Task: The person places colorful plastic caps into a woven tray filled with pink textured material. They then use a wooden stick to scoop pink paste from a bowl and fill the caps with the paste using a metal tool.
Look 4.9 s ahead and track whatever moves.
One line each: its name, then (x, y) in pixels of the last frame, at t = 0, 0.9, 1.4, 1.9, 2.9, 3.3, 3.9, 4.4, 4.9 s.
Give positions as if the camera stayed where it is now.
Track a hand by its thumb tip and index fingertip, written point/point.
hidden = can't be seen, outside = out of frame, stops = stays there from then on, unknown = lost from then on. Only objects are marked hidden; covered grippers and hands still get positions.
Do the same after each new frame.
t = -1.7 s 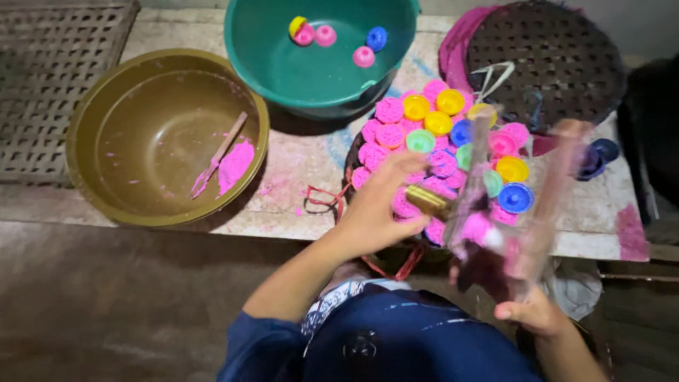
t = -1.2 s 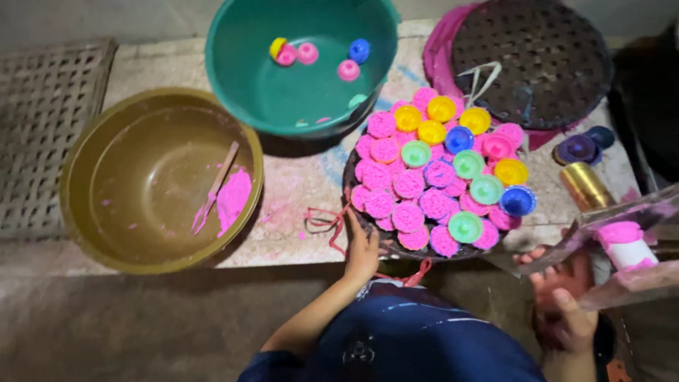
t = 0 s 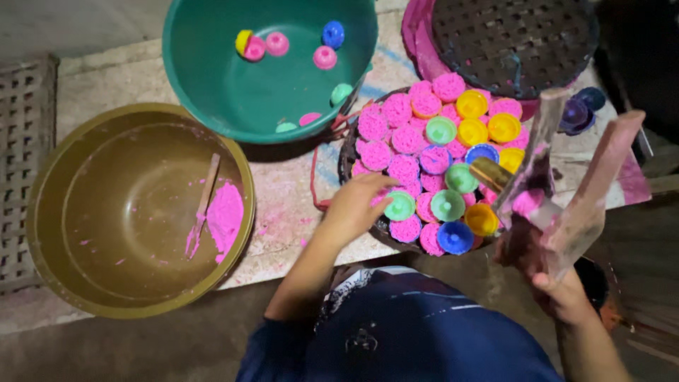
wooden lever press with brass cylinder: (536, 210) (496, 199) (444, 183) (422, 176) (418, 168) (431, 165) (474, 150) (501, 160) (487, 180)
left hand: (381, 198)/(385, 182) (405, 183)/(404, 151) (347, 109)/(373, 111) (333, 108)/(350, 115) (335, 99)/(353, 108) (346, 101)/(367, 102) (371, 198)/(374, 186) (382, 196)/(389, 182) (389, 104)/(424, 116)
right hand: (540, 281)/(515, 246) (530, 259)/(486, 247) (500, 192)/(477, 223) (463, 192)/(463, 219) (458, 184)/(463, 220) (467, 182)/(470, 209) (514, 183)/(491, 201) (541, 192)/(506, 208) (523, 189)/(529, 237)

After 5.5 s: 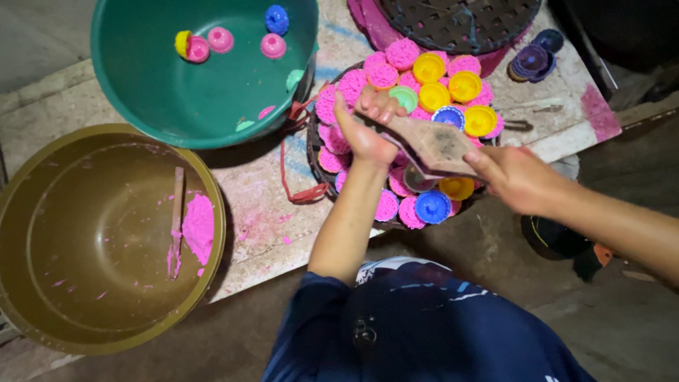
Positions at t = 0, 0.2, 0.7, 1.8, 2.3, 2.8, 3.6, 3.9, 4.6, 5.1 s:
wooden lever press with brass cylinder: (437, 149) (438, 152) (439, 152) (497, 112) (358, 381) (159, 349) (44, 321) (34, 328) outside (77, 250)
flat wooden stick: (176, 221) (176, 221) (176, 221) (176, 221) (176, 221) (176, 221) (165, 207) (178, 223) (136, 225) (124, 233)
left hand: (337, 92)/(364, 110) (340, 98)/(366, 114) (345, 100)/(366, 114) (404, 195)/(408, 159) outside/(379, 359) (187, 315)/(187, 295) (76, 306)/(44, 312) (59, 313)/(16, 333) (36, 295)/outside (102, 269)/(73, 249)
right hand: (472, 155)/(476, 174) (473, 158)/(484, 186) (475, 155)/(486, 175) (534, 140)/(531, 154) (410, 376)/(375, 313) (155, 335)/(151, 312) (160, 208)/(156, 205) (169, 222)/(174, 218) (114, 238)/(122, 238) (88, 273)/(74, 267)

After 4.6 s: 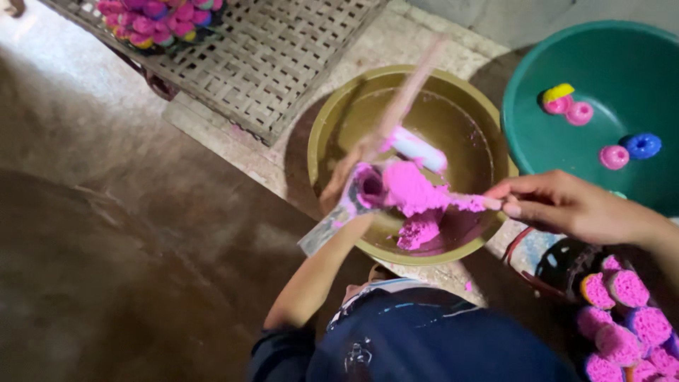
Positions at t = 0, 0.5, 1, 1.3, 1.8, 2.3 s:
wooden lever press with brass cylinder: (377, 164) (431, 178) (418, 171) (423, 180) (422, 176) (389, 132)
flat wooden stick: (472, 202) (482, 206) (501, 196) (483, 205) (486, 208) (429, 214)
left hand: (394, 180)/(373, 147) (424, 203)/(430, 174) (415, 197)/(415, 155) (407, 202)/(416, 175) (412, 187)/(414, 159) (399, 159)/(384, 124)
right hand: (496, 211)/(477, 207) (463, 215)/(455, 200) (512, 214)/(491, 200) (489, 225)/(472, 210) (500, 229)/(486, 210) (455, 231)/(445, 202)

